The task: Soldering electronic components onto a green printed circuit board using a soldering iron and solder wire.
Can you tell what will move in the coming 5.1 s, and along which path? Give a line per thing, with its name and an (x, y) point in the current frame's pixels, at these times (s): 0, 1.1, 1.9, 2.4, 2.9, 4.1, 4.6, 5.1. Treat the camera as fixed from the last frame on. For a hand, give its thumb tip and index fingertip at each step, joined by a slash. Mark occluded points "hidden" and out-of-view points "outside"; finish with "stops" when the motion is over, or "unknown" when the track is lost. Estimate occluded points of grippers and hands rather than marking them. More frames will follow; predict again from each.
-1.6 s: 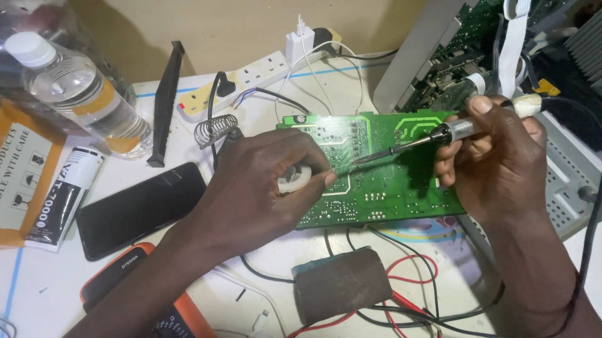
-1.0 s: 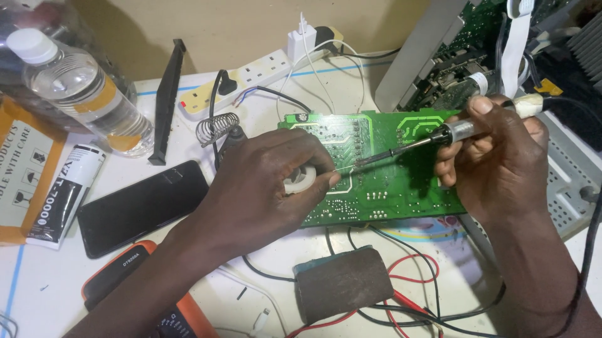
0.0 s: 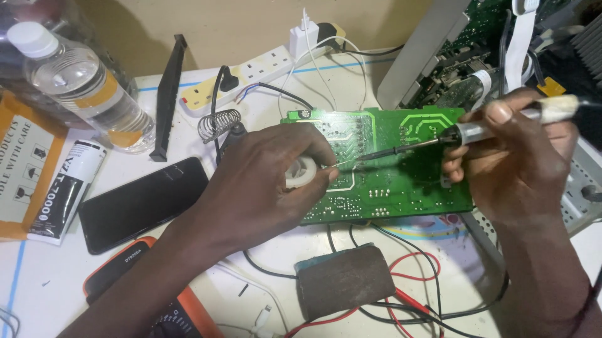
soldering iron with clear handle: (461, 134) (435, 160) (435, 178) (435, 180) (434, 183) (420, 218) (418, 224) (417, 225)
white solder wire spool: (300, 173) (308, 187) stops
left hand: (331, 173)/(325, 176) (325, 183)/(320, 182) (325, 186)/(322, 183) (325, 180)/(322, 182) (325, 181)/(322, 182) (319, 184)/(318, 182) stops
right hand: (494, 113)/(492, 130) (461, 151)/(462, 148) (452, 175)/(454, 161) (454, 179)/(455, 162) (450, 182)/(452, 165) (445, 222)/(452, 221) (435, 225)/(445, 230) (434, 230)/(440, 229)

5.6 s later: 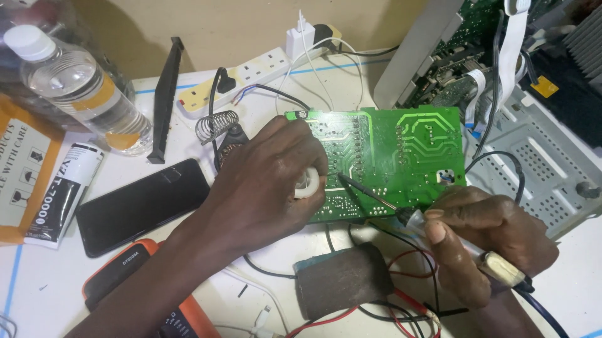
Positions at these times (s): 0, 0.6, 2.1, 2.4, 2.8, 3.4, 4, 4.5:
soldering iron with clear handle: (414, 221) (415, 218) (420, 192) (419, 215) (414, 212) (418, 202) stops
white solder wire spool: (307, 183) (308, 184) (297, 171) (298, 172) (299, 172) (300, 173) (310, 184) (312, 183)
left hand: (316, 184)/(313, 182) (317, 185)/(314, 181) (305, 184)/(328, 157) (302, 188)/(326, 150) (302, 188)/(328, 151) (302, 187)/(330, 150) (310, 195)/(333, 145) (312, 192)/(333, 145)
right hand: (433, 224)/(442, 228) (438, 218)/(448, 225) (429, 204)/(442, 191) (430, 216)/(449, 218) (424, 213)/(439, 214) (427, 201)/(441, 201) stops

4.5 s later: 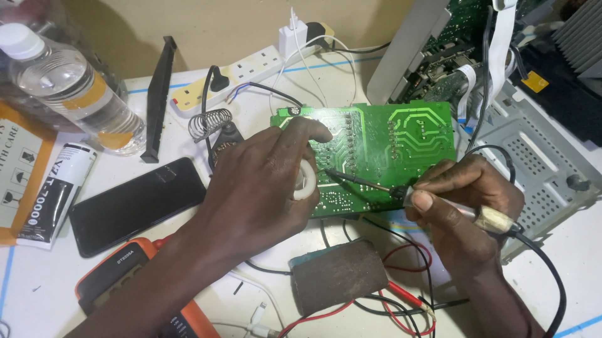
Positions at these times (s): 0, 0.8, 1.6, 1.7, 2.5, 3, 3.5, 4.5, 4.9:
soldering iron with clear handle: (408, 195) (408, 195) (405, 202) (406, 203) (408, 194) (401, 150) (389, 163) (396, 206) (375, 241)
white solder wire spool: (305, 180) (305, 181) (289, 164) (287, 162) (297, 171) (288, 162) (310, 190) (258, 158) (265, 163)
left hand: (305, 190)/(325, 142) (304, 189)/(326, 143) (305, 176)/(312, 132) (304, 176)/(311, 132) (304, 191)/(319, 128) (302, 179)/(310, 120) (345, 212)/(345, 149) (292, 167)/(284, 171) (296, 167)/(284, 172)
right hand: (418, 195)/(431, 195) (417, 195)/(430, 195) (412, 201)/(430, 203) (412, 201)/(431, 204) (416, 193)/(430, 193) (399, 163)/(411, 142) (365, 200)/(381, 179) (408, 219)/(403, 196) (382, 264)/(399, 242)

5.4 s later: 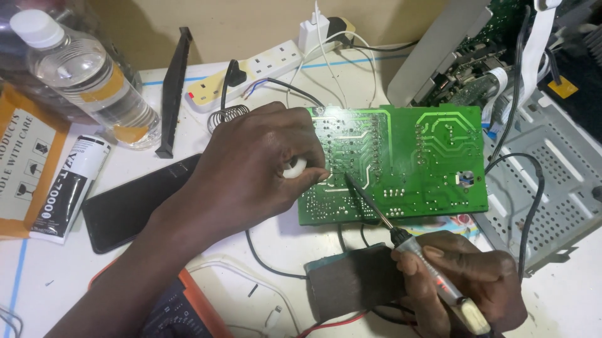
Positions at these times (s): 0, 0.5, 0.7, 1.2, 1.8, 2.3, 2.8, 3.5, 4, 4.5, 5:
soldering iron with clear handle: (406, 245) (418, 233) (419, 236) (419, 235) (425, 240) (420, 236) (425, 237) (418, 232) stops
right hand: (414, 267)/(406, 254) (430, 240)/(435, 240) (431, 243)/(450, 245) (430, 244)/(447, 242) (441, 248)/(456, 245) (432, 245)/(453, 245) (436, 245)/(452, 244) (430, 241)/(434, 242) (431, 239)/(450, 240) (431, 244)/(447, 243) (430, 242)/(445, 242)

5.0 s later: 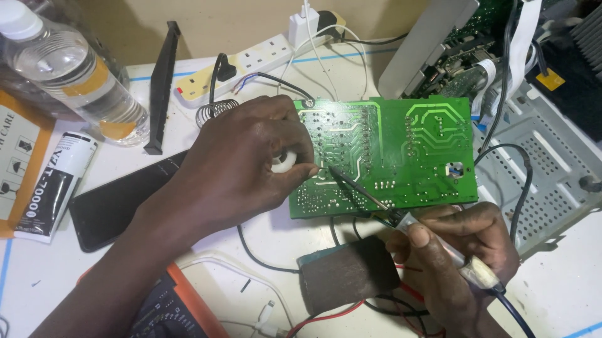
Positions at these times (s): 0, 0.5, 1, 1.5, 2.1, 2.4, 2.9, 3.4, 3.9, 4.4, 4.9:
soldering iron with clear handle: (406, 223) (437, 211) (431, 148) (440, 198) (416, 230) (420, 230) (413, 229) (415, 227) (413, 231) (404, 246) (402, 246)
white solder wire spool: (283, 161) (278, 153) (281, 148) (269, 138) (276, 163) (284, 170) (283, 167) (284, 168) (290, 171) stops
left hand: (311, 170)/(307, 169) (303, 160)/(300, 168) (304, 152)/(302, 157) (301, 147)/(305, 139) (294, 187)/(322, 151) (299, 192)/(330, 148) (299, 188)/(328, 149) (301, 190)/(328, 155) (303, 190)/(327, 156) (304, 188)/(328, 158) (301, 192)/(326, 157)
right hand: (419, 232)/(434, 232) (435, 225)/(460, 222) (439, 178)/(453, 149) (463, 217)/(480, 209) (425, 242)/(442, 232) (431, 241)/(448, 233) (426, 237)/(438, 230) (427, 235)/(440, 227) (421, 237)/(439, 233) (405, 257)/(428, 251) (405, 259)/(428, 252)

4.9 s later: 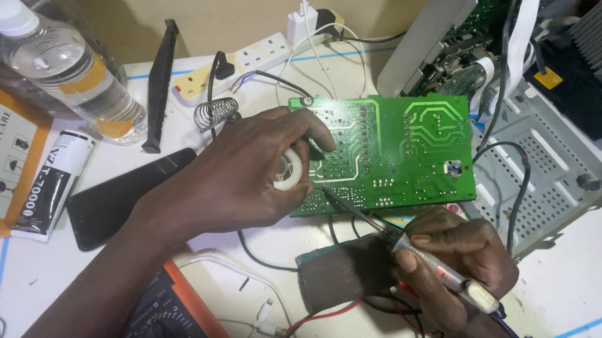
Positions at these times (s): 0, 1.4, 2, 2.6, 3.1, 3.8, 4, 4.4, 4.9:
soldering iron with clear handle: (402, 244) (424, 141) (427, 189) (473, 165) (468, 198) (426, 213) (422, 213) (436, 206) (427, 208)
white solder wire spool: (288, 170) (279, 154) (343, 218) (275, 164) (245, 151) (258, 151) (259, 148) (273, 154) (273, 156)
left hand: (300, 190)/(326, 156) (293, 174)/(320, 139) (374, 231)/(390, 207) (326, 183)/(303, 184) (289, 182)/(265, 186) (297, 171)/(285, 171) (305, 169)/(285, 169) (316, 163)/(296, 166) (318, 164)/(301, 166)
right hand: (404, 257)/(427, 250) (431, 169)/(444, 146) (417, 248)/(411, 219) (447, 210)/(459, 182) (497, 205)/(482, 189) (444, 222)/(452, 212) (441, 219)/(449, 210) (455, 214)/(477, 208) (446, 216)/(460, 211)

